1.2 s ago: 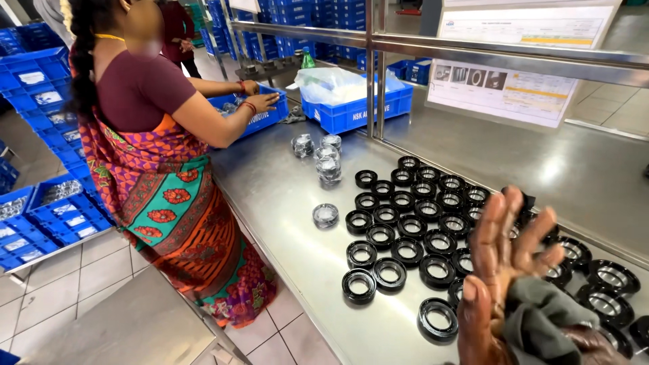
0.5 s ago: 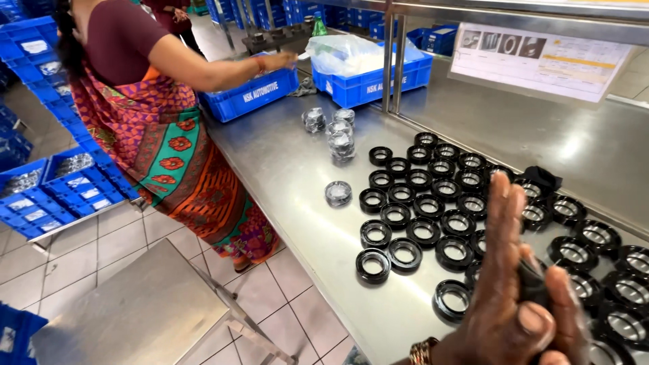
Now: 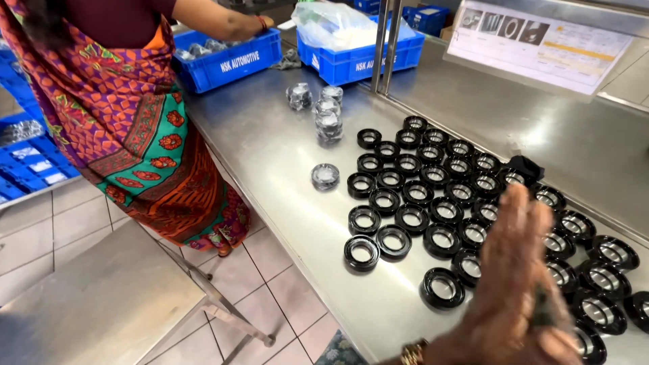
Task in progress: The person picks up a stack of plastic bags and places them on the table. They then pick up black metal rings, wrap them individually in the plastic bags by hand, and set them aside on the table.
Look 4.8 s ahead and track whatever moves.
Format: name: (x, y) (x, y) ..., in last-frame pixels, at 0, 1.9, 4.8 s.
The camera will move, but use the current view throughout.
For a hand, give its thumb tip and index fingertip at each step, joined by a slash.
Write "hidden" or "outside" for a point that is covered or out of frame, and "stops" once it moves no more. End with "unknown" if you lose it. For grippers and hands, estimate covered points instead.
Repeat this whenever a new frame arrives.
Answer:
dark grey cloth: (546, 304) hidden outside
left hand: (597, 336)/(557, 242) (272, 227)/(246, 215) (243, 155)/(231, 151)

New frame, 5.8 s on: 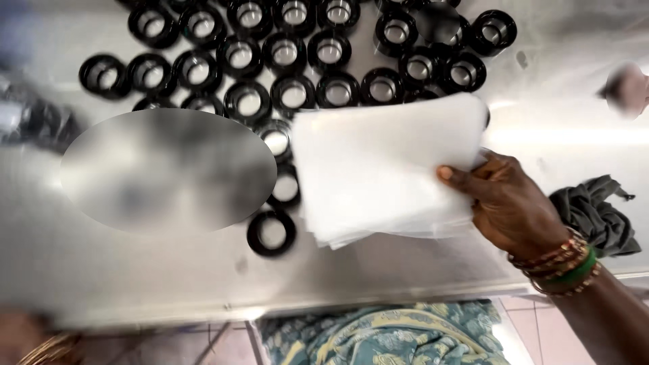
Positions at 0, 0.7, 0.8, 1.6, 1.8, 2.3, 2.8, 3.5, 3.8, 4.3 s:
stack of plastic bags: (385, 170) (400, 231) (397, 234) (405, 262) (396, 243) (397, 239) (401, 247) stops
clear plastic bag: hidden hidden hidden hidden hidden hidden (397, 213) (305, 205) (333, 203) (342, 198)
left hand: (28, 269)/outside (276, 200)/(304, 188) (282, 198)/(311, 185) (387, 226)/(370, 203) (401, 230)/(390, 209) (396, 235)/(386, 212) (417, 259)/(385, 213) (303, 193)/(318, 194) (322, 178)/(340, 203) (324, 178)/(330, 205)
right hand: (447, 175)/(437, 179) (417, 197)/(405, 184) (416, 198)/(405, 185) (446, 184)/(445, 156) (407, 189)/(403, 153) (397, 196)/(386, 156) (392, 183)/(380, 165) (324, 178)/(314, 188) (325, 172)/(330, 194) (371, 136)/(375, 175)

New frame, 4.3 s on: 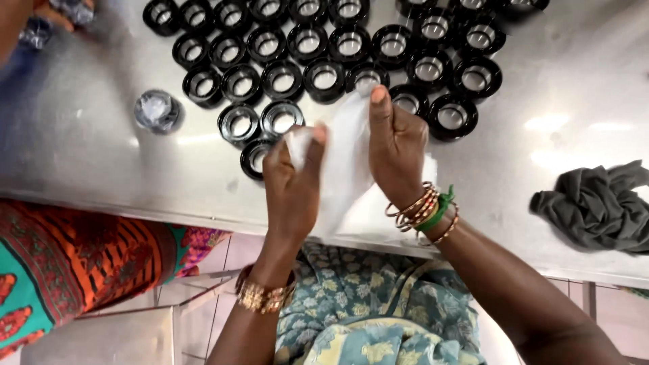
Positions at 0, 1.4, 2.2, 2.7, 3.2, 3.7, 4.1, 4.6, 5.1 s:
black metal ring: (452, 117) (467, 145) (379, 185) (357, 206) (318, 152) (306, 168) stops
black metal ring: (355, 130) (355, 130) (355, 130) (355, 130) (355, 130) (346, 138) (450, 130) (411, 185) (348, 191)
clear plastic bag: (340, 162) (378, 196) (400, 182) (357, 203) (317, 151) (306, 168) stops
left hand: (317, 132)/(323, 163) (396, 202)/(378, 214) (360, 182)/(365, 209) (340, 183)/(360, 183) (306, 168)/(320, 139) (392, 230)/(374, 197) (384, 219)/(388, 228) (380, 193)/(378, 214) (363, 182)/(358, 208)
right hand: (372, 102)/(375, 145) (486, 133)/(446, 135) (385, 206)/(393, 140) (359, 211)/(344, 201) (379, 159)/(360, 124) (365, 164)/(333, 117) (492, 119)/(446, 123) (438, 175)/(408, 177) (414, 165)/(420, 150)

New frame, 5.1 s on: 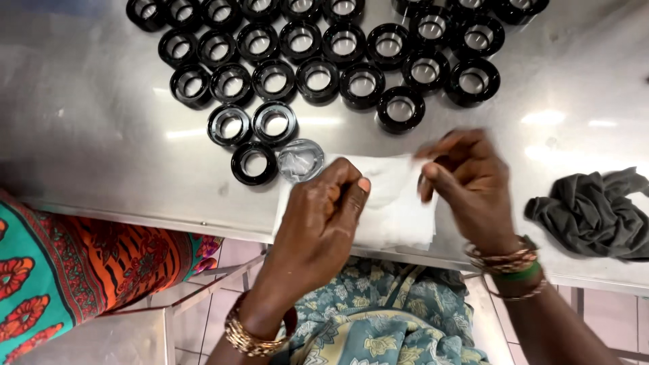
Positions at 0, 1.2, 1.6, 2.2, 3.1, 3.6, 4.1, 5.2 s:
black metal ring: (350, 188) (341, 132) (347, 127) (347, 127) (347, 127) (347, 127) hidden hidden
black metal ring: (401, 108) (401, 108) (418, 105) (422, 195) (447, 222) (378, 202) (342, 125) (349, 130)
black metal ring: (362, 85) (362, 85) (362, 85) (362, 85) (362, 85) (362, 85) (361, 88) (448, 179)
clear plastic bag: (385, 188) (340, 132) (347, 127) (347, 127) (347, 127) (347, 127) hidden hidden
clear plastic bag: hidden hidden hidden (384, 212) (444, 229) (377, 202) (341, 125) (349, 130)
left hand: (364, 178)/(359, 204) (344, 145)/(351, 121) (379, 231)/(378, 208) (380, 206)/(373, 223) (380, 195)/(379, 211) (372, 180)/(377, 176) (346, 167)/(358, 122) (391, 208)/(383, 217)
right hand: (416, 160)/(422, 145) (408, 141)/(420, 101) (386, 126)/(425, 82) (439, 189)/(406, 187) (376, 211)/(369, 182) (373, 210)/(367, 201) (365, 119)/(365, 66) (478, 165)/(434, 166)

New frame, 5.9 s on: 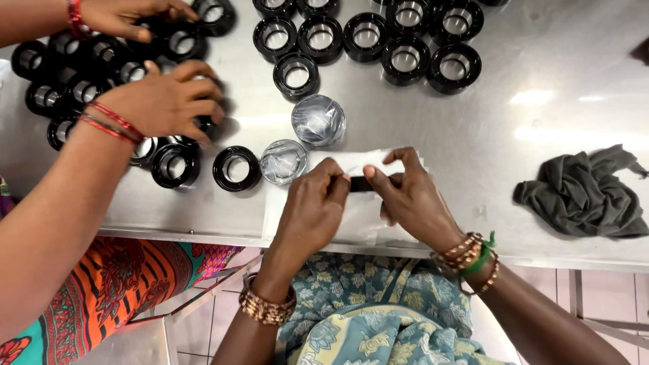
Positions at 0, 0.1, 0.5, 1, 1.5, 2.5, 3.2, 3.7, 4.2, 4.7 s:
black metal ring: (371, 184) (365, 182) (383, 201) (361, 179) (318, 126) stops
black metal ring: (405, 60) (405, 60) (405, 60) (405, 60) (407, 68) (389, 175) (363, 194) (326, 199) (234, 111) (220, 107)
clear plastic bag: (365, 203) (365, 202) (399, 185) (361, 179) (318, 126) stops
clear plastic bag: hidden hidden hidden hidden hidden (373, 207) (378, 181) (328, 202) (234, 111) (220, 107)
left hand: (346, 178)/(346, 196) (347, 177)/(344, 195) (376, 180)/(370, 187) (371, 168)/(367, 153) (361, 178)/(355, 141) (366, 183)/(362, 208) (350, 188)/(353, 217) (299, 164)/(331, 157) (238, 115)/(236, 95) (380, 215)/(379, 210)
right hand: (370, 172)/(383, 167) (377, 168)/(388, 157) (381, 188)/(369, 175) (365, 195)/(359, 190) (395, 97)/(418, 39) (419, 158)/(396, 169) (356, 214)/(355, 165) (332, 209)/(319, 200) (440, 104)/(472, 55) (436, 94)/(475, 54)

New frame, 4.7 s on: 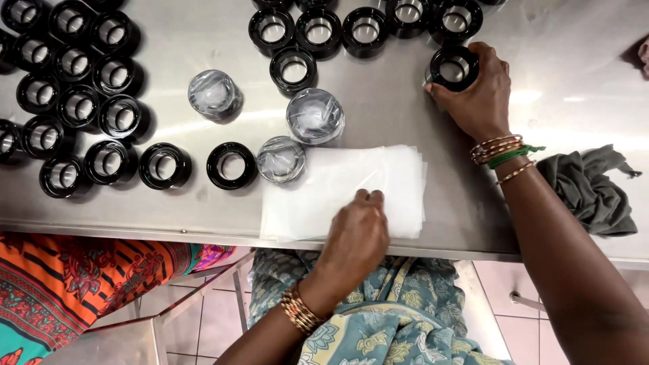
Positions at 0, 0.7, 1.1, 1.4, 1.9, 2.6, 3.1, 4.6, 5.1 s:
black metal ring: (453, 70) (379, 182) (359, 195) (346, 204) (250, 117) (214, 97) (214, 97) (214, 97) hidden
black metal ring: (364, 31) (364, 31) (364, 31) (364, 31) (364, 31) (376, 80) (457, 126) (324, 216) (220, 104)
clear plastic bag: hidden (369, 206) (385, 184) (357, 161) (251, 117) (214, 97) (214, 97) (214, 97) hidden
clear plastic bag: hidden hidden hidden hidden hidden hidden (366, 197) (327, 213) (220, 103)
left hand: (376, 211)/(376, 206) (353, 180)/(357, 198) (352, 186)/(357, 217) (334, 203)/(342, 172) (277, 126)/(269, 104) (396, 224)/(376, 189) (383, 200)/(365, 214) (311, 178)/(329, 173) (220, 123)/(217, 74)
right hand: (432, 89)/(472, 49) (377, 178)/(386, 175) (377, 199)/(378, 164) (361, 156)/(349, 158) (349, 132)/(334, 95) (363, 103)/(375, 48) (469, 114)/(436, 112) (328, 214)/(313, 203) (450, 131)/(442, 119)

